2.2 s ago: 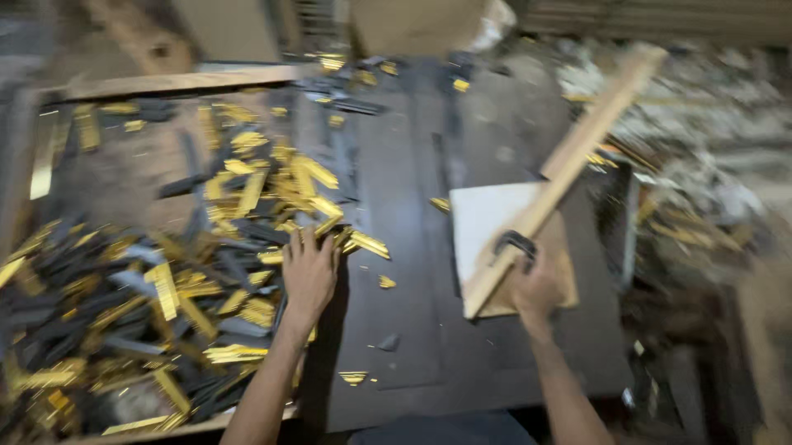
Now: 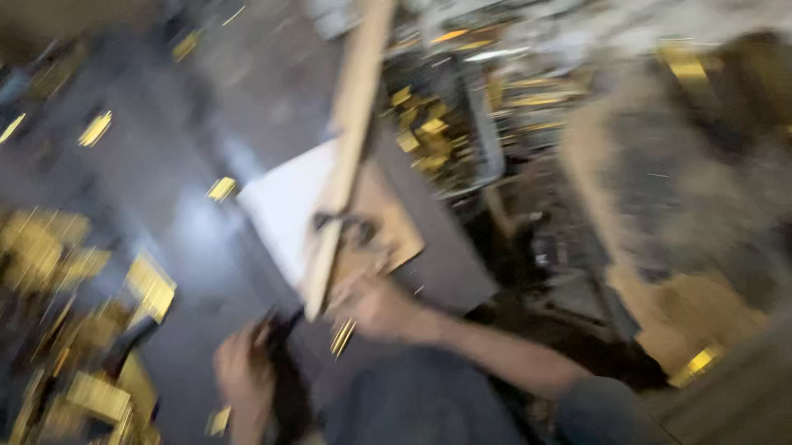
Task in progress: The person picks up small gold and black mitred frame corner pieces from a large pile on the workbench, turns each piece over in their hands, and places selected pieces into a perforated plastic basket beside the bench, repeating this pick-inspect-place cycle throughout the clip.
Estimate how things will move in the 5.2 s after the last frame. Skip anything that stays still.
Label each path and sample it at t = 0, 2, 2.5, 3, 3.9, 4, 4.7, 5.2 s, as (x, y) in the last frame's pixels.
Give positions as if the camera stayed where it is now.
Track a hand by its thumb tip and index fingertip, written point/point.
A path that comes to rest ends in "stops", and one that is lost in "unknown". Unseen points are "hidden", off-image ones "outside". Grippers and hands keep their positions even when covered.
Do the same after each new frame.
wooden mitre sled with fence and clamp: (339, 198) (357, 146) (357, 146) (345, 188) (308, 151) (332, 185) (340, 193) (292, 125)
gold and black mitred frame piece: hidden hidden hidden hidden (275, 235) (298, 273) (360, 336) (360, 336)
gold and black mitred frame piece: hidden hidden hidden hidden (147, 261) (175, 263) (314, 273) (270, 213)

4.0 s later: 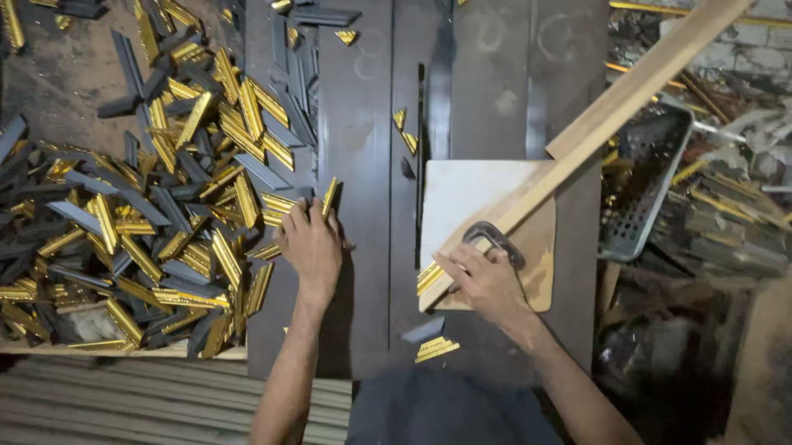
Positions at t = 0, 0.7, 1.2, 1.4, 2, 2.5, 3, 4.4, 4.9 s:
wooden mitre sled with fence and clamp: (510, 213) (512, 224) (509, 132) (507, 216) (513, 217) (510, 194) (509, 213) (516, 213) (513, 192)
gold and black mitred frame piece: (428, 274) (447, 366) stops
gold and black mitred frame piece: (330, 195) (435, 276) (431, 198) (427, 277) (431, 361) (431, 361) (431, 361) hidden hidden
gold and black mitred frame piece: hidden hidden (327, 204) (346, 221) (400, 269) (430, 252) (425, 277) (430, 360) (430, 360)
gold and black mitred frame piece: hidden hidden hidden hidden (303, 230) (303, 230) (314, 223) (385, 270) (432, 252)
left hand: (331, 206)/(310, 190) (419, 287)/(415, 278) (335, 215)/(310, 192) (325, 208)/(311, 197) (376, 274)/(371, 265) (403, 280)/(398, 273) (325, 237)/(314, 228) (374, 274)/(365, 271) (411, 278)/(407, 269)
right hand: (452, 271)/(434, 249) (460, 305)/(446, 304) (450, 196)/(444, 185) (459, 281)/(432, 255) (459, 324)/(463, 305) (457, 250)/(443, 234) (457, 285)/(439, 261) (465, 312)/(469, 302) (460, 245)/(443, 231)

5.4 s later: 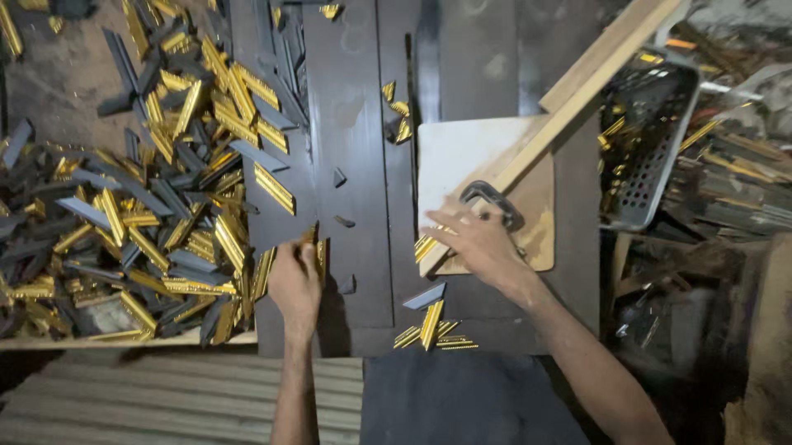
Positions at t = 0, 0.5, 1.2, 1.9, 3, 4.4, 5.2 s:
wooden mitre sled with fence and clamp: (505, 177) (507, 175) (506, 174) (509, 170) (496, 78) (510, 169) (503, 82)
gold and black mitred frame piece: (309, 237) (409, 270) (430, 240) (437, 263) hidden hidden hidden
gold and black mitred frame piece: (323, 260) (323, 260) (323, 260) (316, 245) (428, 153) (437, 295) (437, 295)
gold and black mitred frame piece: hidden hidden hidden hidden hidden (448, 273) (429, 166)
left hand: (307, 248)/(297, 243) (424, 273)/(414, 260) (419, 255)/(405, 258) (324, 246)/(309, 232) (186, 186)/(174, 183) (431, 284)/(434, 267) (348, 250)/(330, 231)
right hand: (457, 249)/(431, 230) (432, 277)/(430, 255) (451, 239)/(434, 220) (438, 262)/(437, 252) (449, 153)/(436, 139) (455, 268)/(440, 252) (447, 164)/(439, 160)

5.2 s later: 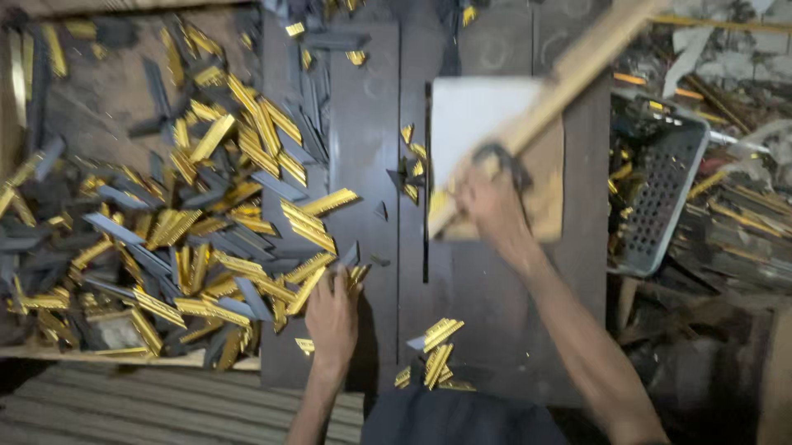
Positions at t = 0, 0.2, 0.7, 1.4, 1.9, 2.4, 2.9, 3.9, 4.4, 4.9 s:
wooden mitre sled with fence and clamp: (515, 136) (515, 219) (517, 222) (514, 224) (514, 220) (515, 220) (515, 136) (522, 223) (517, 149) (520, 220)
gold and black mitred frame piece: (441, 208) (440, 279) (441, 300) (442, 333) stops
gold and black mitred frame piece: (356, 274) (345, 258) (394, 302) (444, 277) (438, 282) (457, 356) stops
gold and black mitred frame piece: (346, 257) (346, 257) (346, 257) (346, 257) (346, 255) (437, 279) (441, 198) (455, 368) stops
gold and black mitred frame piece: hidden hidden hidden hidden (321, 231) (321, 231) (313, 218) (414, 295) (433, 216) (445, 295)
gold and black mitred frame piece: (328, 201) (328, 201) (328, 201) (328, 201) (328, 201) (328, 201) (328, 201) (328, 201) (328, 201) (325, 224)
left hand: (357, 282)/(341, 263) (343, 276)/(333, 261) (398, 303)/(388, 292) (431, 291)/(428, 285) (338, 267)/(327, 258) (423, 291)/(420, 281) (331, 232)/(301, 216) (412, 302)/(407, 290) (378, 240)/(366, 256) (342, 228)/(324, 212)
right hand: (458, 205)/(450, 201) (465, 278)/(441, 258) (435, 346)/(434, 332) (469, 295)/(452, 276) (459, 286)/(441, 256) (456, 336)/(453, 327) (453, 203)/(446, 190) (467, 292)/(470, 274) (461, 219)/(452, 205) (453, 293)/(443, 280)

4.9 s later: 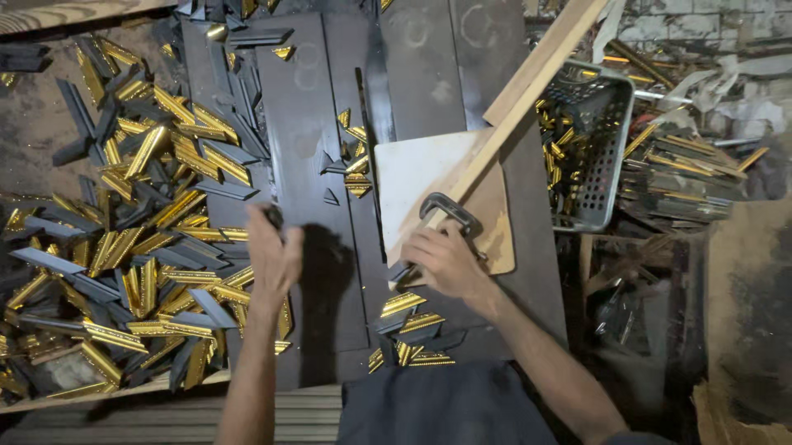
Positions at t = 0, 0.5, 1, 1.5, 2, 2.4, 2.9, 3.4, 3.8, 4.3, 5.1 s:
wooden mitre sled with fence and clamp: (459, 185) (460, 186) (456, 184) (456, 182) (457, 181) (457, 181) (457, 181) (454, 160) (455, 182) stops
gold and black mitred frame piece: (272, 218) (391, 271) (397, 247) (399, 251) (405, 299) (405, 299) (405, 299) (405, 299) (405, 299) hidden hidden
gold and black mitred frame piece: hidden hidden hidden (282, 255) (337, 257) (329, 156) (301, 190) (389, 235) (398, 251) hidden hidden
gold and black mitred frame piece: hidden hidden hidden hidden (284, 286) (284, 286) (284, 286) (284, 286) (283, 272) (365, 302) (395, 249)
left hand: (291, 220)/(270, 208) (381, 279)/(372, 273) (379, 267)/(375, 261) (287, 277)/(279, 272) (339, 273)/(330, 267) (318, 169)/(320, 161) (297, 199)/(295, 198) (362, 257)/(359, 253) (294, 285)/(282, 284) (363, 296)/(351, 293) (393, 262)/(387, 258)
right hand: (410, 266)/(398, 255) (405, 266)/(403, 254) (415, 252)/(401, 230) (424, 256)/(399, 242) (419, 297)/(416, 286) (440, 291)/(438, 280) (447, 310)/(443, 298) (418, 223)/(401, 212) (425, 249)/(396, 229) (393, 305)/(391, 278) (423, 262)/(398, 243)

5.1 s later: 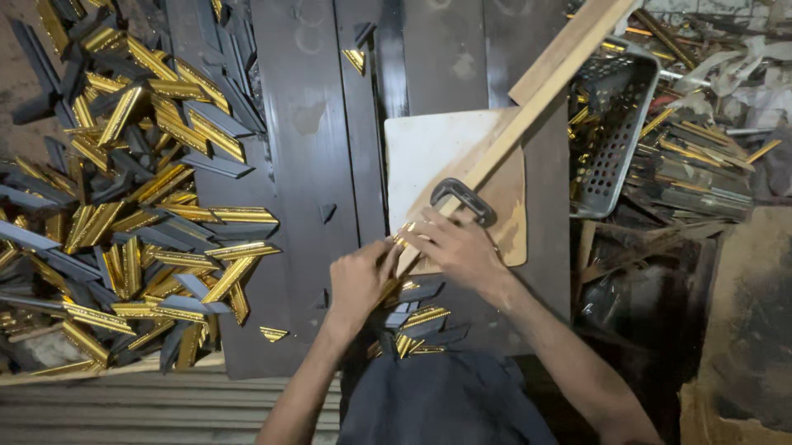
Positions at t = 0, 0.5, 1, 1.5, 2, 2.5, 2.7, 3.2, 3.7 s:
wooden mitre sled with fence and clamp: (473, 173) (472, 172) (475, 174) (474, 168) (471, 170) (468, 170) (468, 170) (465, 117) (471, 164)
gold and black mitred frame piece: (244, 215) (253, 224) (330, 254) (400, 237) (395, 245) hidden hidden hidden hidden
gold and black mitred frame piece: (241, 231) (241, 231) (241, 231) (241, 231) (264, 217) (372, 281) (384, 272) (389, 194) (401, 237)
left hand: (398, 250)/(391, 245) (241, 230)/(243, 201) (339, 265)/(324, 249) (387, 253)/(382, 247) (263, 224)/(254, 209) (392, 269)/(383, 252) (381, 279)/(377, 266) (357, 253)/(353, 235) (269, 247)/(258, 236)
right hand: (430, 252)/(405, 231) (426, 235)/(399, 218) (414, 312)/(406, 292) (429, 236)/(408, 223) (423, 248)/(408, 229) (409, 254)/(402, 238) (424, 256)/(419, 241) (422, 188)/(408, 169) (426, 233)/(410, 227)

